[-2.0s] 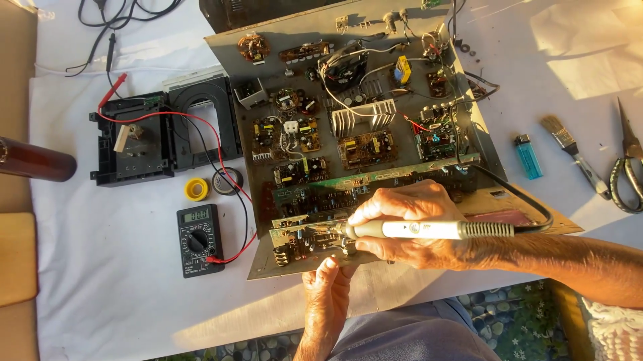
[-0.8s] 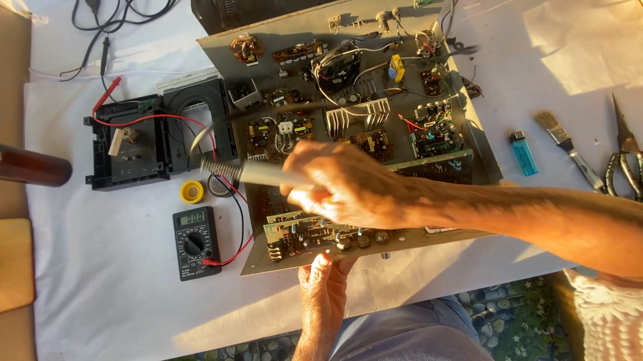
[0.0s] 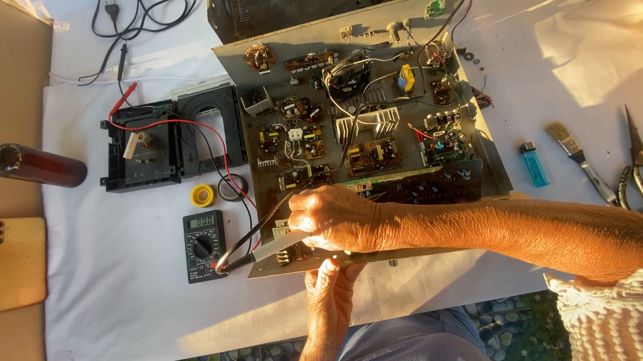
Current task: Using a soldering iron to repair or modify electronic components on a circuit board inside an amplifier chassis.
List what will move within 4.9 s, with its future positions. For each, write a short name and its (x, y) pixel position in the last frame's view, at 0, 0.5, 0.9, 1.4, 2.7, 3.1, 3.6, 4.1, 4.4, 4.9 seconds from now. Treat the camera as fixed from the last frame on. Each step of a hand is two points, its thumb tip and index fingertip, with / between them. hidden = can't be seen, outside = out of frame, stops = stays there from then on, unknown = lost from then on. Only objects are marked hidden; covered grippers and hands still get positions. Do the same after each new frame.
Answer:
white soldering iron: (289, 240) (287, 236) (327, 160) (364, 196) (371, 213) (373, 219) (376, 218) (376, 252) (389, 301) (384, 242)
left hand: (333, 258)/(325, 228) (336, 261)/(333, 236) (336, 263)/(345, 266) (336, 262)/(348, 247) (337, 266)/(334, 237) (336, 266)/(328, 234) (334, 266)/(329, 234) (336, 268)/(348, 266) (338, 269)/(337, 270) (339, 268)/(351, 263)
right hand: (307, 230)/(314, 228) (308, 227)/(305, 229) (313, 179)/(310, 194) (329, 232)/(323, 226) (329, 240)/(324, 220) (331, 242)/(326, 213) (335, 251)/(332, 236) (336, 270)/(329, 253) (351, 301)/(343, 278) (353, 274)/(337, 247)

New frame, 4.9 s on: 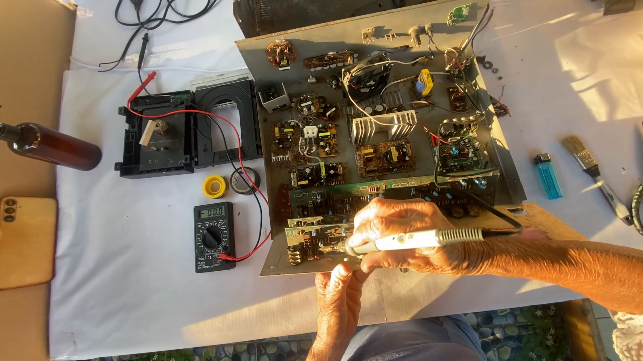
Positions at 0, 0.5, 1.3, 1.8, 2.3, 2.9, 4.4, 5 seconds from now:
white soldering iron: (400, 241) (397, 232) (390, 246) (381, 244) (359, 201) (352, 181) (352, 185) (357, 184)
left hand: (348, 266)/(360, 262) (345, 262)/(356, 244) (344, 261)/(354, 253) (349, 263)/(354, 264) (344, 263)/(337, 229) (347, 263)/(333, 231) (346, 263)/(341, 229) (345, 263)/(339, 232)
right hand: (367, 271)/(352, 243) (363, 257)/(355, 229) (357, 255)/(346, 238) (344, 270)/(339, 254) (326, 230)/(331, 235) (330, 199)/(330, 207) (324, 213)/(328, 214) (330, 208)/(334, 208)

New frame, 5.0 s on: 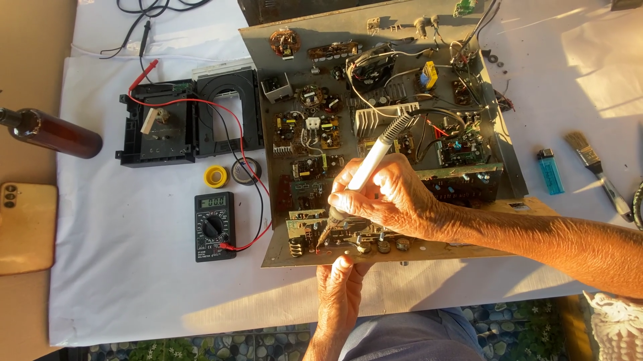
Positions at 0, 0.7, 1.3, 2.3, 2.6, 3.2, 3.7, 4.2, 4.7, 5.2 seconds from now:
white soldering iron: (362, 174) (358, 175) (355, 179) (377, 185) (369, 172) (398, 188) (396, 193) (400, 208) (408, 224) (411, 232)
left hand: (347, 255)/(341, 224) (349, 255)/(341, 222) (349, 254)/(356, 240) (348, 254)/(350, 230) (349, 254)/(355, 250) (347, 257)/(354, 263) (348, 253)/(351, 232) (347, 252)/(351, 227) (347, 253)/(355, 241) (347, 254)/(348, 228)
right hand: (333, 198)/(337, 198) (331, 200)/(334, 206) (324, 199)/(332, 207) (338, 207)/(338, 200) (335, 192)/(335, 192) (360, 206)/(355, 202) (358, 212)/(353, 202) (356, 227)/(355, 215) (357, 234)/(362, 228) (358, 234)/(365, 232)

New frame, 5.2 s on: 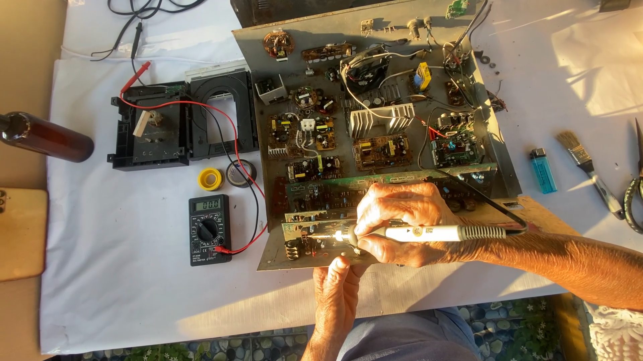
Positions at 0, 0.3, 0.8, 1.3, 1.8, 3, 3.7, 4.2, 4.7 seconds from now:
white soldering iron: (407, 234) (412, 220) (405, 228) (404, 230) (407, 266) (394, 183) (398, 196) (407, 220) (421, 250)
left hand: (343, 257)/(345, 230) (344, 258)/(348, 234) (344, 257)/(348, 231) (343, 257)/(354, 235) (343, 258)/(349, 259) (344, 257)/(354, 259) (345, 256)/(337, 228) (347, 256)/(356, 239) (347, 256)/(358, 255)
right hand: (354, 236)/(361, 234) (362, 225)/(364, 220) (357, 236)/(359, 229) (354, 242)/(356, 233) (361, 266)/(363, 252) (359, 197)/(364, 200) (359, 207)/(361, 211) (361, 231)/(363, 228) (383, 254)/(383, 248)

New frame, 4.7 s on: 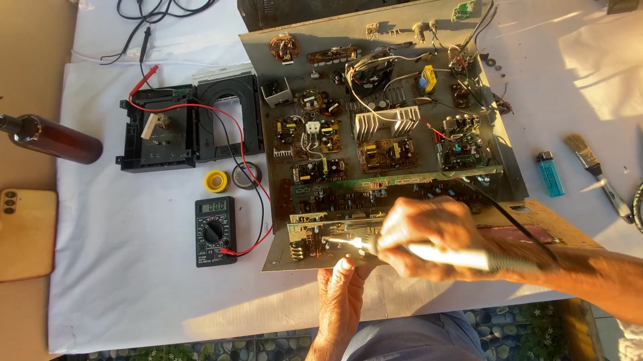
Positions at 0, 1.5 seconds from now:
white soldering iron: (427, 253) (415, 261)
right hand: (388, 257)/(389, 250) (372, 273)/(372, 250)

